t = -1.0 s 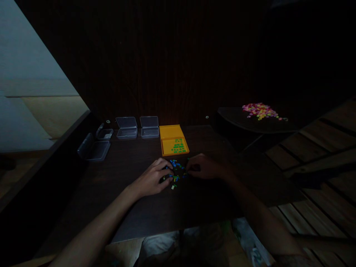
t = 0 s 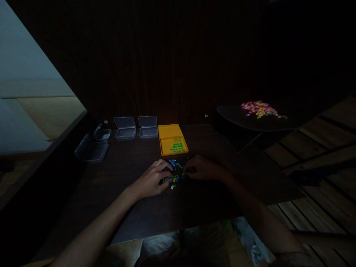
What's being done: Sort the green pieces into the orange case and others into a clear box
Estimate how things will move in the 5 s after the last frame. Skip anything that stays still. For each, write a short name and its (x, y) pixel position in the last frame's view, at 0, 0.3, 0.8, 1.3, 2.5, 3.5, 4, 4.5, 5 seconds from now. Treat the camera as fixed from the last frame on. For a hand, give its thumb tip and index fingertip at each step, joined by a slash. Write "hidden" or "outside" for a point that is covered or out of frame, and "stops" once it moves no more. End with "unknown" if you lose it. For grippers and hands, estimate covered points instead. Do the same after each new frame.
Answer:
small green piece: hidden hidden hidden hidden (172, 168) (170, 153) (169, 148) stops
left hand: (171, 180)/(174, 181) (171, 179)/(173, 180) (170, 178)/(173, 179) (171, 179)/(172, 180) (173, 165)/(171, 171) (164, 157)/(165, 160) (163, 157)/(164, 159) (163, 157)/(165, 160) (166, 165)/(168, 166)
right hand: (188, 175)/(184, 175) (189, 167)/(187, 168) (194, 164)/(192, 164) (194, 166)/(191, 164) (175, 173)/(173, 170) (170, 153)/(168, 154) (171, 149)/(169, 151) (174, 148)/(169, 151) (178, 154)/(173, 157)

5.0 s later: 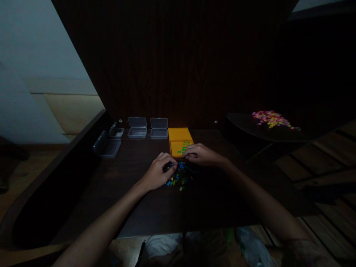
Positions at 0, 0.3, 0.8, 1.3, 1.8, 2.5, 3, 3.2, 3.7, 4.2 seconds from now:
small green piece: hidden hidden hidden (181, 169) (180, 165) (178, 150) (175, 151) stops
left hand: (176, 166)/(178, 167) (177, 183)/(181, 181) (181, 181)/(182, 180) (179, 172)/(180, 173) (180, 168)/(179, 171) (172, 157)/(173, 161) (171, 155)/(174, 162) (170, 155)/(174, 162) (171, 156)/(174, 162) (172, 158)/(176, 163)
right hand: (187, 157)/(182, 159) (187, 180)/(184, 180) (183, 178)/(184, 180) (181, 170)/(183, 173) (181, 165)/(182, 167) (180, 150)/(177, 150) (178, 152)/(175, 152) (180, 151)/(174, 152) (184, 151)/(178, 154) (186, 151)/(179, 152)

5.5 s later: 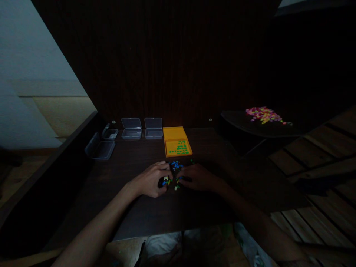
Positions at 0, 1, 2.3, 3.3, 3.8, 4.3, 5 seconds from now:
left hand: (165, 187)/(170, 184) (167, 186)/(170, 185) (169, 184)/(170, 184) (171, 169)/(169, 174) (171, 180)/(170, 185) (165, 185)/(169, 185) (163, 184)/(167, 185)
right hand: (181, 182)/(177, 181) (181, 181)/(178, 180) (181, 181)/(176, 180) (184, 177)/(182, 178) (183, 180)/(179, 181) (180, 190)/(178, 191) (184, 187)/(181, 188)

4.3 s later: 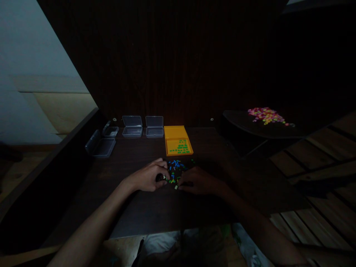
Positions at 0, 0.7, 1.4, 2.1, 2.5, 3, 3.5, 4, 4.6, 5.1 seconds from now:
small green piece: hidden hidden hidden hidden hidden hidden (171, 168) (171, 166) (172, 166) (171, 149)
left hand: (165, 184)/(169, 184) (163, 183)/(167, 184) (164, 183)/(167, 184) (165, 183)/(167, 185) (166, 186)/(169, 184) (170, 184)/(172, 185) (168, 169)/(171, 168) (168, 169)/(171, 167) (171, 169)/(171, 167) (164, 162)/(166, 162)
right hand: (180, 189)/(178, 190) (184, 186)/(181, 187) (184, 187)/(181, 187) (181, 180)/(177, 180) (181, 180)/(178, 180) (181, 181)/(178, 182) (175, 176)/(172, 173) (174, 170)/(172, 169) (175, 169)/(172, 168) (173, 147)/(171, 149)

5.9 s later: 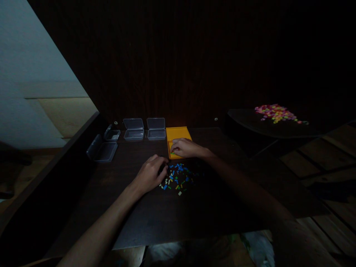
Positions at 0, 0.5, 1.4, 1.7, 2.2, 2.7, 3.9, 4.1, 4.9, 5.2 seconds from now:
small green piece: hidden hidden hidden hidden hidden hidden (180, 166) (184, 158) (186, 144) (186, 144)
left hand: (166, 166)/(169, 165) (167, 168)/(170, 166) (168, 186)/(171, 184) (166, 185)/(172, 183) (162, 177)/(167, 175) (165, 174)/(171, 172) (173, 176)/(177, 169) stops
right hand: (174, 150)/(171, 154) (176, 151)/(170, 153) (195, 172)/(191, 175) (188, 182)/(185, 183) (183, 182)/(178, 178) (186, 177)/(181, 172) (181, 172)/(182, 174) (185, 161)/(184, 163) (188, 144)/(187, 145) (188, 144)/(187, 146)

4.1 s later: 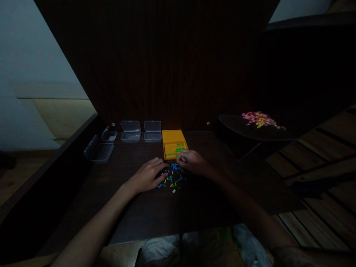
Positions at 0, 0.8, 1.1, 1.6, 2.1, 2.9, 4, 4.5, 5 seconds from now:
small green piece: (178, 159) (181, 146) (180, 146) (181, 146) (180, 146) (179, 146) (179, 146) hidden hidden
small green piece: hidden hidden hidden hidden hidden hidden (179, 167) (180, 149) (179, 147)
left hand: (168, 174)/(171, 169) (167, 175)/(170, 170) (167, 175)/(170, 170) (167, 175)/(169, 171) (166, 175)/(169, 171) (167, 176)/(168, 173) (167, 176)/(167, 175) stops
right hand: (179, 162)/(178, 164) (182, 146)/(181, 147) (182, 146)/(181, 148) (185, 146)/(181, 148) (185, 147)/(181, 149) (183, 161)/(181, 163) (180, 173)/(180, 173) (180, 151)/(180, 153) (180, 146)/(180, 149)

